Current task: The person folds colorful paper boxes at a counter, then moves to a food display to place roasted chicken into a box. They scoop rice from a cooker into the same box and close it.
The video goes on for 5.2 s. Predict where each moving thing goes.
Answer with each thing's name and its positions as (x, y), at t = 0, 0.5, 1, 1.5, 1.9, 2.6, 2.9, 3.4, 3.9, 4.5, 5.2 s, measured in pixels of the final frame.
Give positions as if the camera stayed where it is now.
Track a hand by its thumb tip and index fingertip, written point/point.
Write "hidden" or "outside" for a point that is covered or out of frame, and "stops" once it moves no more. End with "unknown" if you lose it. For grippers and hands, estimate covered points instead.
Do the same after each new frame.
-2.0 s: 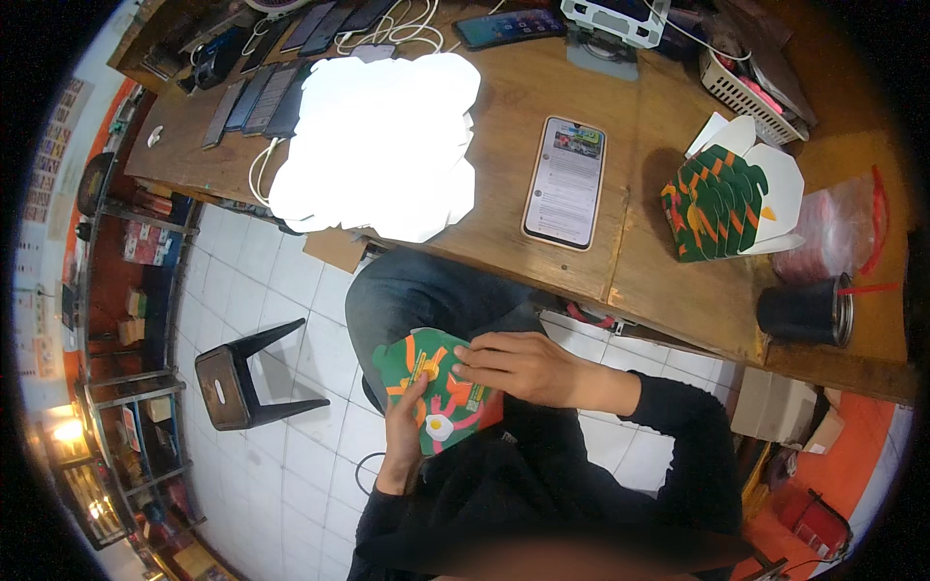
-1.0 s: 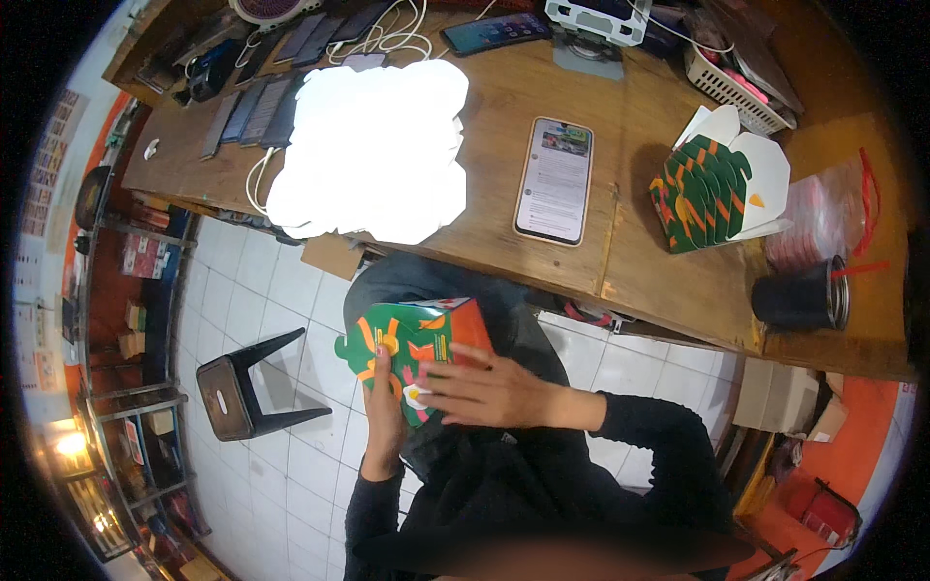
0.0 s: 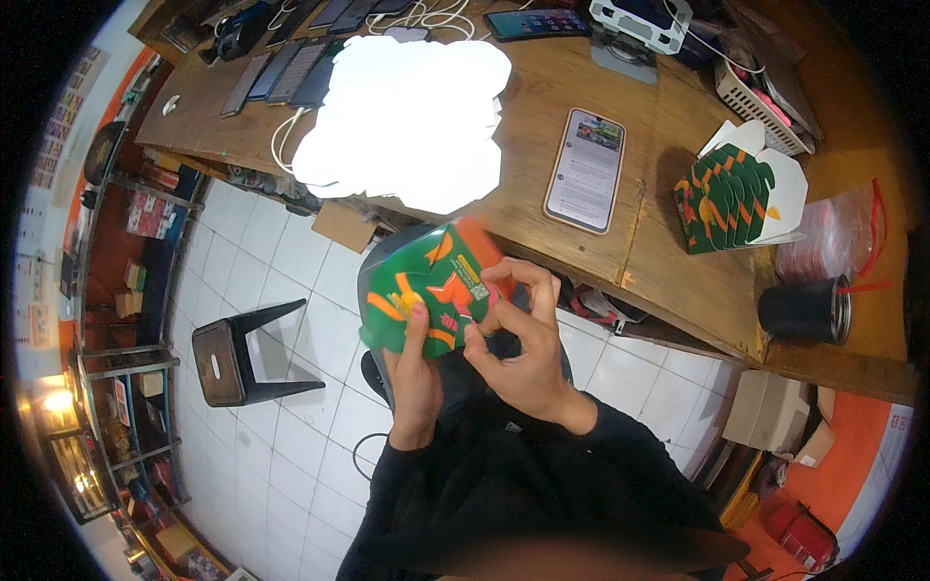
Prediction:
colorful paper food box: (430, 293) (426, 298) (413, 302) (547, 306) (820, 152) (782, 178) (786, 192) (772, 196) (775, 186) stops
stack of nested colorful paper boxes: (729, 198) (729, 198) (729, 198) (729, 198) (729, 198) (729, 198) (759, 240) (753, 252) (741, 232) stops
left hand: (410, 307)/(412, 284) (421, 336)/(405, 305) (457, 348)/(435, 326) (505, 370)/(530, 335) (707, 268)/(704, 134) (778, 131)/(756, 81) (763, 183)/(768, 120) (744, 197)/(756, 140) (642, 184)/(652, 130) (574, 175)/(577, 143) (428, 229)/(433, 182)
right hand: (468, 332)/(489, 338) (474, 349)/(493, 338) (481, 350)/(502, 327) (584, 378)/(578, 228) (823, 184)/(845, 161) (831, 222)/(815, 171) (817, 232)/(798, 183) (812, 237)/(797, 199) (827, 306)/(836, 272) (637, 241)/(653, 219) (647, 236)/(660, 226)

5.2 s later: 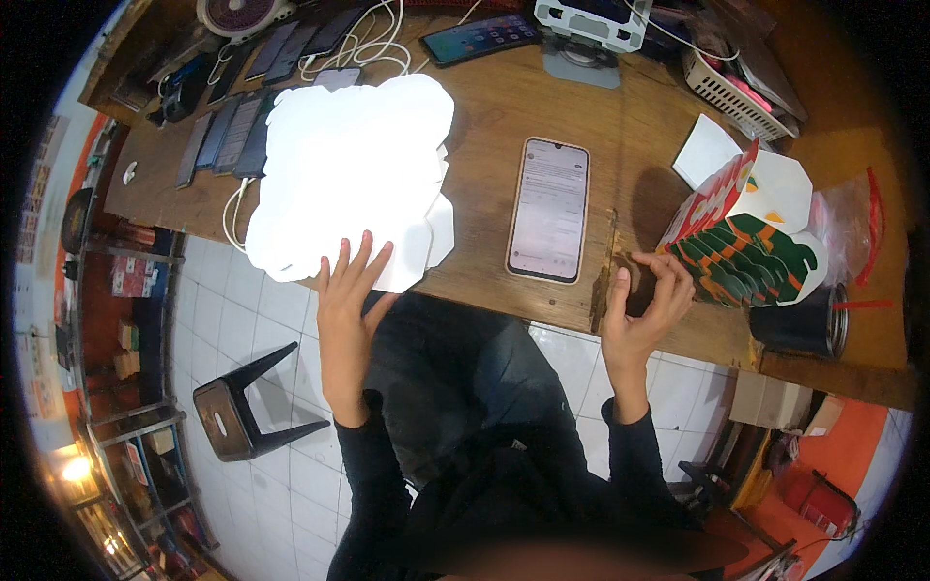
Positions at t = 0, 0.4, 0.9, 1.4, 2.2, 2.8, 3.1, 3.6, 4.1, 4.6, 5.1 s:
colorful paper food box: (349, 180) (350, 179) (347, 177) (264, 334) (270, 420) (337, 431) (322, 415) (315, 403) (361, 401) (368, 397) (319, 413)
left hand: (393, 293)/(388, 245) (376, 284)/(378, 249) (352, 269)/(362, 233) (234, 483)/(224, 450) (294, 507)/(304, 458) (333, 476)/(342, 449) (332, 462)/(321, 443) (310, 460)/(301, 436) (345, 456)/(332, 427) (377, 447)/(367, 413) (367, 462)/(335, 439)
right hand: (623, 271)/(636, 258) (620, 275)/(626, 270) (615, 267)/(619, 262) (403, 425)/(371, 428) (320, 502)/(278, 482) (380, 442)/(388, 437) (384, 442)/(384, 438) (374, 482)/(360, 485) (372, 493)/(390, 470) (408, 477)/(439, 475) (408, 468)/(411, 457)

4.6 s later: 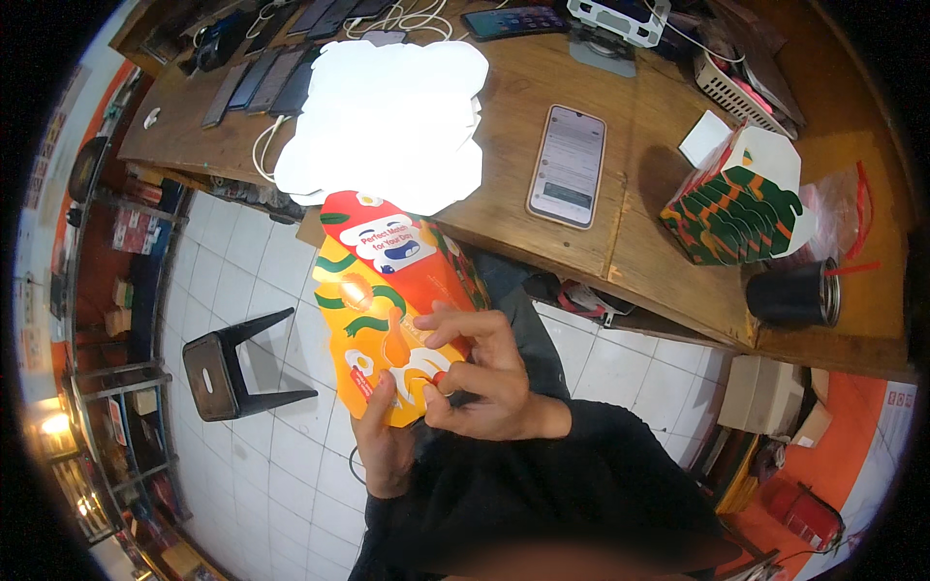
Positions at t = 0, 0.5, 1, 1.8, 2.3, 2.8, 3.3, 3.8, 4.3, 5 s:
colorful paper food box: (387, 302) (331, 316) (354, 290) (366, 296) (331, 296) (324, 305) (332, 298) (328, 304) (346, 314) (357, 323)
left hand: (381, 375)/(373, 345) (367, 394)/(336, 369) (376, 373)/(357, 342) (399, 375)/(371, 343) (390, 390)/(368, 354) (374, 404)/(355, 368) (382, 389)/(366, 356) (393, 388)/(364, 369) (400, 410)/(382, 387) (375, 414)/(353, 396)
right hand: (415, 397)/(448, 397) (416, 389)/(421, 376) (423, 373)/(443, 375) (437, 360)/(453, 360) (436, 385)/(449, 363) (427, 396)/(448, 363) (436, 384)/(453, 351) (432, 392)/(448, 373) (433, 403)/(443, 372) (424, 405)/(431, 367)

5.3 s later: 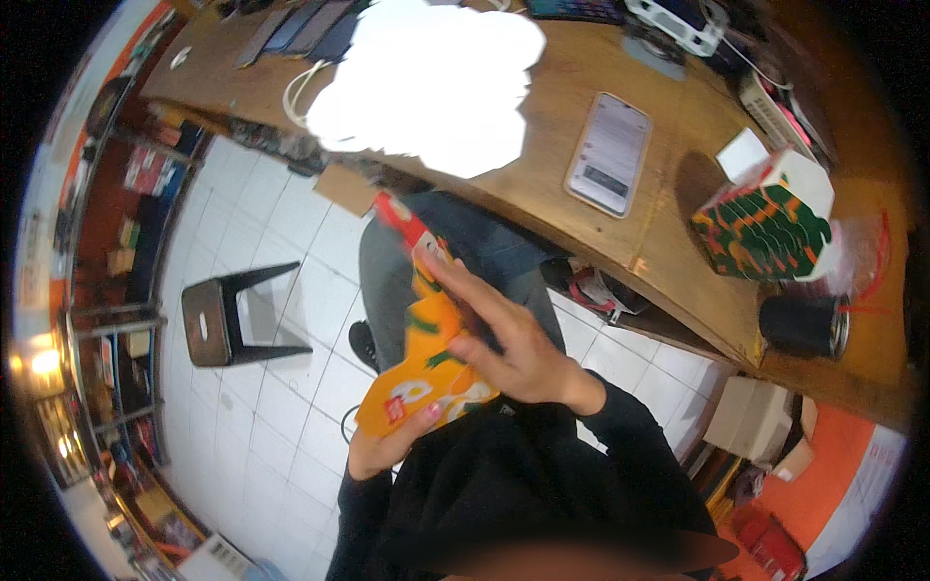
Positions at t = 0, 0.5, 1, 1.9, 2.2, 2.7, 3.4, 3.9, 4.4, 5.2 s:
colorful paper food box: (429, 341) (450, 324) (451, 346) (466, 368) (479, 371) (499, 358) (442, 334) (455, 334) (456, 325) (446, 333)
left hand: (428, 407)/(416, 368) (446, 352)/(451, 327) (443, 367)/(449, 339) (464, 389)/(475, 367) (476, 384)/(485, 371) (491, 369)/(496, 362) (421, 327)/(425, 322) (421, 345)/(422, 330) (427, 333)/(429, 317) (436, 351)/(431, 342)
right hand: (446, 349)/(432, 263) (499, 307)/(484, 298) (519, 338)/(484, 312) (508, 349)/(478, 335) (503, 354)/(477, 330) (540, 341)/(508, 310) (461, 389)/(452, 362) (469, 391)/(458, 380) (486, 374)/(474, 363) (635, 179)/(640, 157)

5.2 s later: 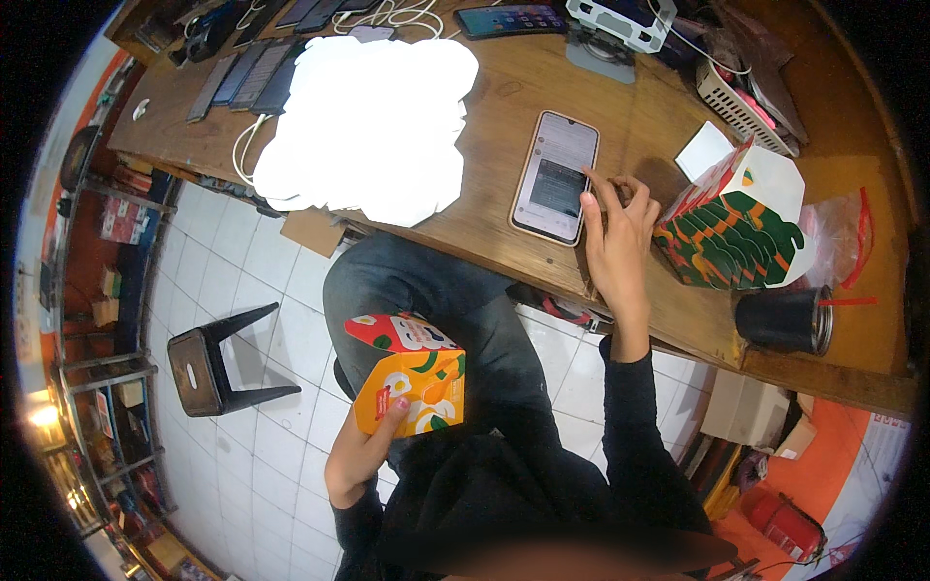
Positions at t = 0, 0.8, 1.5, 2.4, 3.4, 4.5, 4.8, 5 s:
colorful paper food box: (411, 378) (395, 381) (366, 351) (375, 386) (378, 354) (406, 372) (425, 392) (414, 374)
left hand: (402, 398)/(399, 386) (338, 394)/(355, 370) (353, 451)/(344, 399) (289, 396)/(356, 353) (382, 355)/(377, 337) (410, 366)/(410, 348) (419, 376)/(422, 358) (411, 362)/(418, 348)
right hand: (586, 199)/(591, 174) (435, 426)/(399, 361) (389, 458)/(360, 419) (392, 395)/(382, 375) (427, 337)/(415, 321) (456, 363)/(421, 351) (481, 376)/(444, 363) (495, 375)/(453, 364)

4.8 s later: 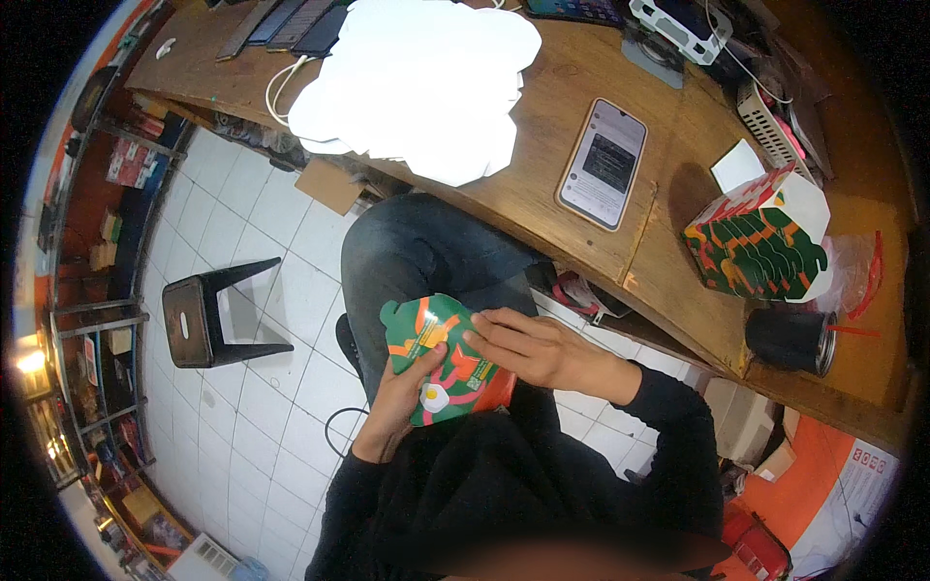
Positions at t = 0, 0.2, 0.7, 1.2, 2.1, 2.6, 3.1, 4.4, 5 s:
colorful paper food box: (443, 360) (435, 340) (447, 321) (450, 334) (450, 341) (435, 316) (424, 289) (392, 287) (385, 284)
left hand: (440, 343)/(442, 325) (434, 328)/(440, 314) (447, 309)/(450, 298) (457, 326)/(465, 313) (426, 327)/(430, 340) (406, 309)/(412, 297) (386, 308)/(395, 286) (416, 327)/(404, 293) (443, 338)/(403, 303)
right hand: (503, 350)/(470, 332) (516, 350)/(479, 334) (501, 299)/(484, 267) (488, 308)/(465, 290) (617, 202)/(628, 171) (455, 369)/(435, 362) (431, 350)/(452, 352) (470, 324)/(493, 285) (467, 332)/(482, 281)

